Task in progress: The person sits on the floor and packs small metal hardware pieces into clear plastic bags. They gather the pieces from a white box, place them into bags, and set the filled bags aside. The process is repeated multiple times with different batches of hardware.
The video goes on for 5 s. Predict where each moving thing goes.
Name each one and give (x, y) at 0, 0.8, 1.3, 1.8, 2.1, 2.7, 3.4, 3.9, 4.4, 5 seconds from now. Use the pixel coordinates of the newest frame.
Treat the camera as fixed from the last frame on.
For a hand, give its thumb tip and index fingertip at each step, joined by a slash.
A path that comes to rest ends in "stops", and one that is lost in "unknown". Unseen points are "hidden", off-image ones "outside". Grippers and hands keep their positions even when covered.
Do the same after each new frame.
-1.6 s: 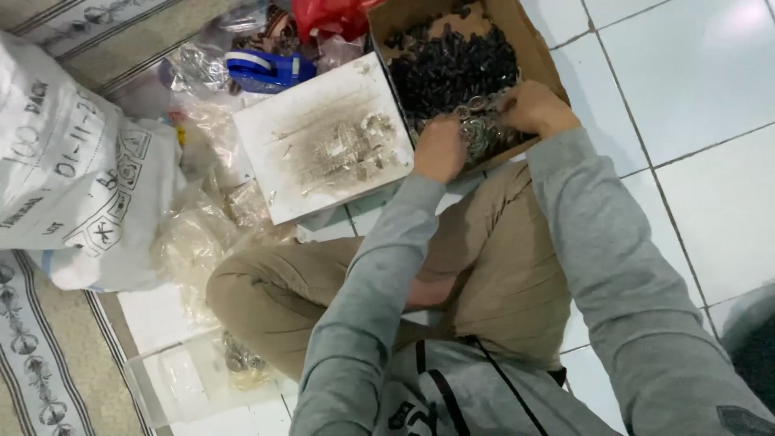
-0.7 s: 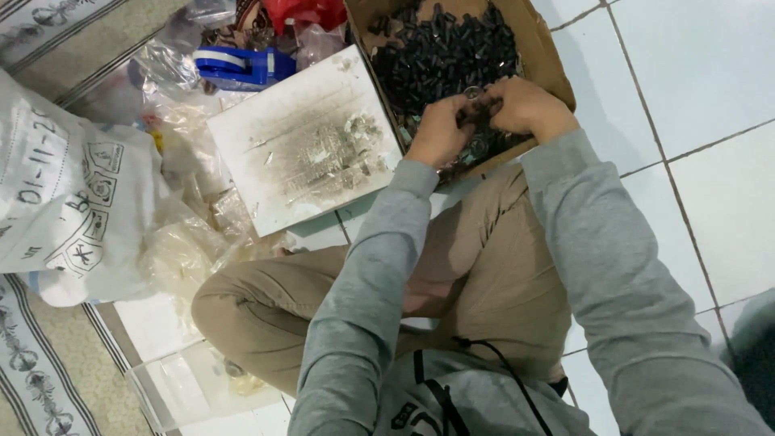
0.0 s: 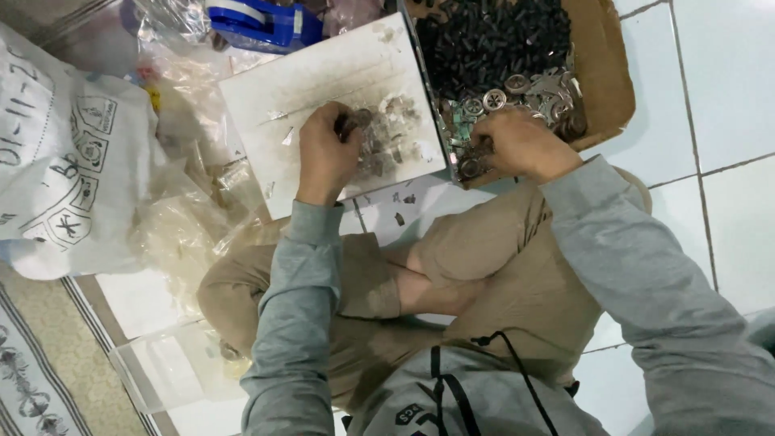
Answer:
bunch of round silver metal pieces: (355, 122) (351, 122) (358, 106) (347, 119) (344, 109) (346, 118) stops
handful of round silver metal pieces: hidden hidden hidden hidden hidden hidden hidden hidden (559, 112) (459, 89)
left hand: (357, 132)/(350, 116) (359, 126)/(345, 102) (354, 110)/(354, 106) (322, 120)/(311, 113) (345, 118)/(326, 102) (461, 141)/(466, 124) (543, 130)/(540, 123) (548, 127)/(548, 132) (549, 123)/(553, 112) (466, 88)/(464, 78)
right hand: (488, 155)/(475, 140) (480, 116)/(475, 98) (371, 113)/(363, 89) (378, 107)/(368, 87) (374, 110)/(360, 87) (545, 110)/(542, 89) (591, 111)/(589, 108) (575, 102)/(574, 116) (566, 128)/(559, 116) (471, 103)/(469, 94)

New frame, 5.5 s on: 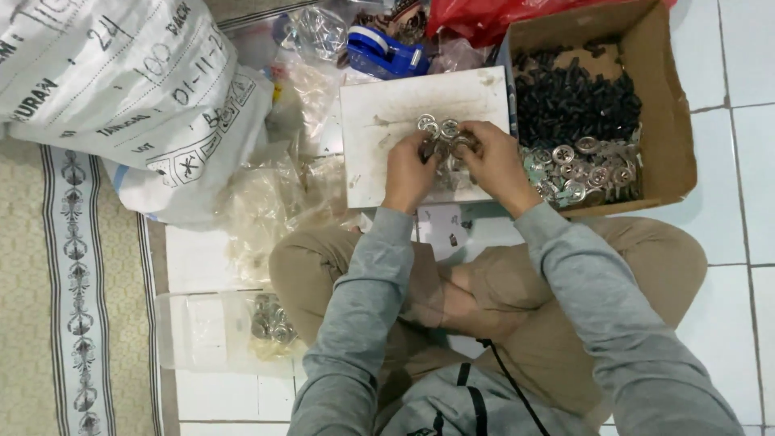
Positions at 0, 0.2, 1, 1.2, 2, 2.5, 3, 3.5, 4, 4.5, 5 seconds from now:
round silver metal piece: hidden hidden (592, 140) (588, 145) (470, 134) hidden hidden hidden hidden hidden hidden
left hand: (440, 155)/(432, 134) (439, 152)/(417, 123) (448, 173)/(434, 140) (452, 176)/(443, 144) (434, 155)/(416, 126) (463, 144)/(440, 107) (451, 154)/(437, 122) (422, 140)/(410, 116) (439, 140)/(430, 113) (430, 142)/(403, 114) (275, 232)/(244, 227)
right hand: (461, 146)/(457, 126) (461, 148)/(462, 128) (590, 132)/(602, 115) (567, 159)/(579, 138) (471, 144)/(475, 122) (576, 156)/(574, 143) (542, 161)/(553, 148) (567, 135)/(568, 128) (455, 139)/(445, 120) (465, 151)/(470, 116) (461, 150)/(468, 123)

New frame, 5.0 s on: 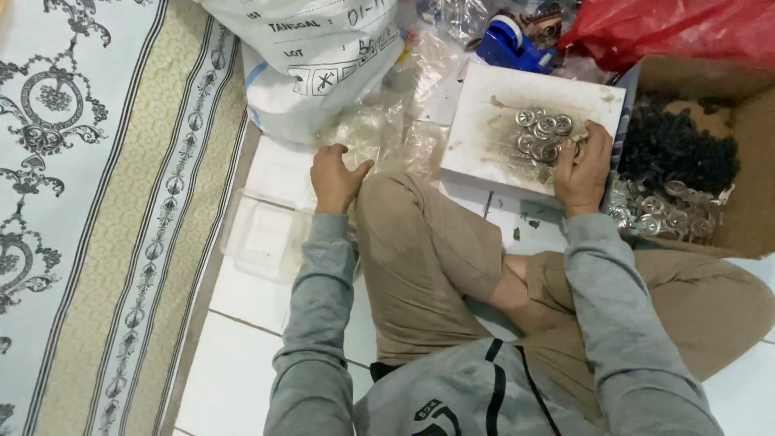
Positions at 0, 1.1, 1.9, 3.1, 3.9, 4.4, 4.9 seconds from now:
clear plastic bag: hidden (352, 147) (499, 119) (529, 144) (522, 140) (523, 135) (513, 138)
left hand: (370, 164)/(345, 151) (329, 162)/(328, 147) (488, 144)/(489, 126) (523, 164)/(526, 132) (518, 182)/(518, 180) (528, 172)/(526, 173) (507, 190)/(503, 185)
right hand: (571, 141)/(587, 119) (566, 138)/(588, 117) (539, 179)/(543, 165) (551, 177)/(559, 154) (540, 177)/(547, 162) (538, 184)/(555, 153) (539, 172)/(537, 165)

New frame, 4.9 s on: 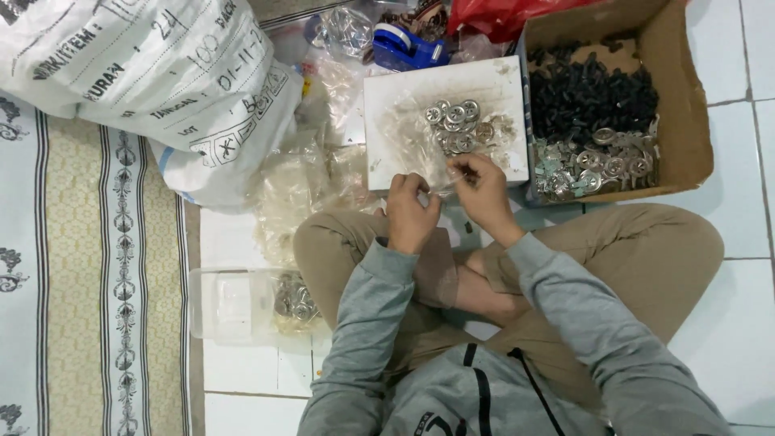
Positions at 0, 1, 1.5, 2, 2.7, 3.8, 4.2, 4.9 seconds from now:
clear plastic bag: (418, 143) (414, 153) (406, 150) (406, 127) (394, 128) (412, 113) (383, 114) (378, 115)
left hand: (431, 194)/(426, 190) (420, 196)/(403, 170) (419, 184)/(420, 184) (414, 154)/(420, 151) (414, 150)/(414, 143) (426, 148)/(424, 128) (405, 139)/(395, 118) (410, 137)/(411, 135)
right hand: (453, 169)/(449, 162) (447, 193)/(442, 147) (438, 179)/(439, 159) (424, 149)/(463, 129) (468, 140)/(463, 124) (448, 129)/(456, 123) (415, 115)/(416, 107) (441, 128)/(438, 111)

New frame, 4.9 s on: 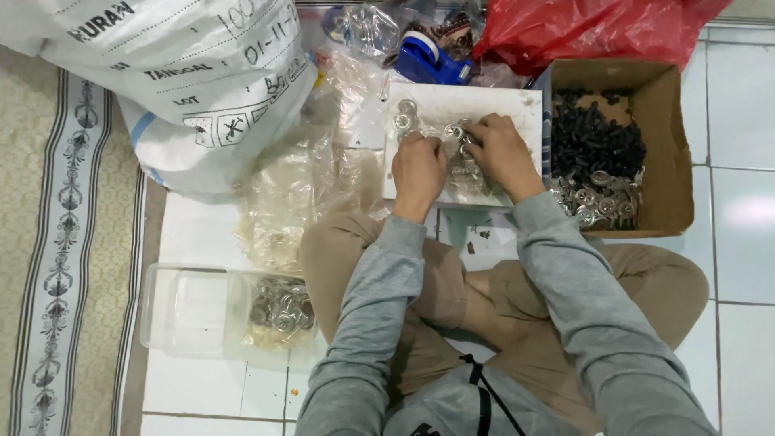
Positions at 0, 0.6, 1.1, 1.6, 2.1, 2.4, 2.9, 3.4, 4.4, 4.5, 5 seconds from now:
left hand: (440, 151)/(440, 149) (439, 150)/(440, 145) (449, 149)/(453, 139) (432, 135)/(431, 130) (437, 142)/(437, 141) (443, 148)/(441, 145) (448, 167)/(446, 135) (443, 164)/(442, 135) (439, 150)/(437, 146) (445, 156)/(443, 154) (439, 157)/(437, 156)
right hand: (466, 146)/(464, 129) (496, 131)/(493, 121) (458, 144)/(473, 130) (467, 141)/(470, 123) (468, 163)/(454, 142) (475, 158)/(462, 143) (502, 138)/(505, 117) (457, 145)/(482, 121) (504, 164)/(511, 140) (490, 159)/(494, 134) (463, 158)/(472, 138)

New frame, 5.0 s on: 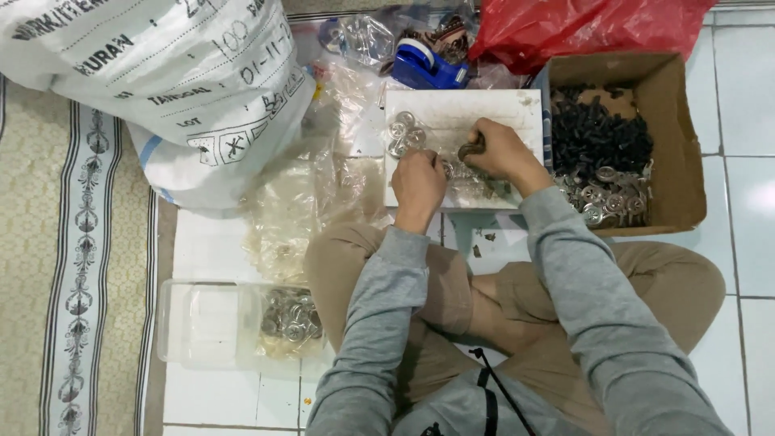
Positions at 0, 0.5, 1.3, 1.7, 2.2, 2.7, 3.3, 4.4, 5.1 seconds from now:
clear plastic bag: (408, 137) (405, 132) (454, 133) (461, 147) (460, 140) (460, 147) (460, 146) (452, 134) (449, 141)
left hand: (438, 163)/(436, 162) (443, 152)/(443, 146) (443, 139)/(439, 138) (449, 193)/(446, 184) (459, 178)/(457, 167) (454, 193)/(445, 164) (468, 191)/(447, 156) (446, 190)/(458, 155) (448, 204)/(456, 186)
right hand: (463, 163)/(471, 142) (445, 155)/(459, 136) (477, 136)/(467, 122) (484, 186)/(479, 161) (486, 175)/(479, 153) (486, 181)/(489, 150) (482, 180)/(489, 150) (480, 184)/(474, 154) (476, 219)/(467, 182)

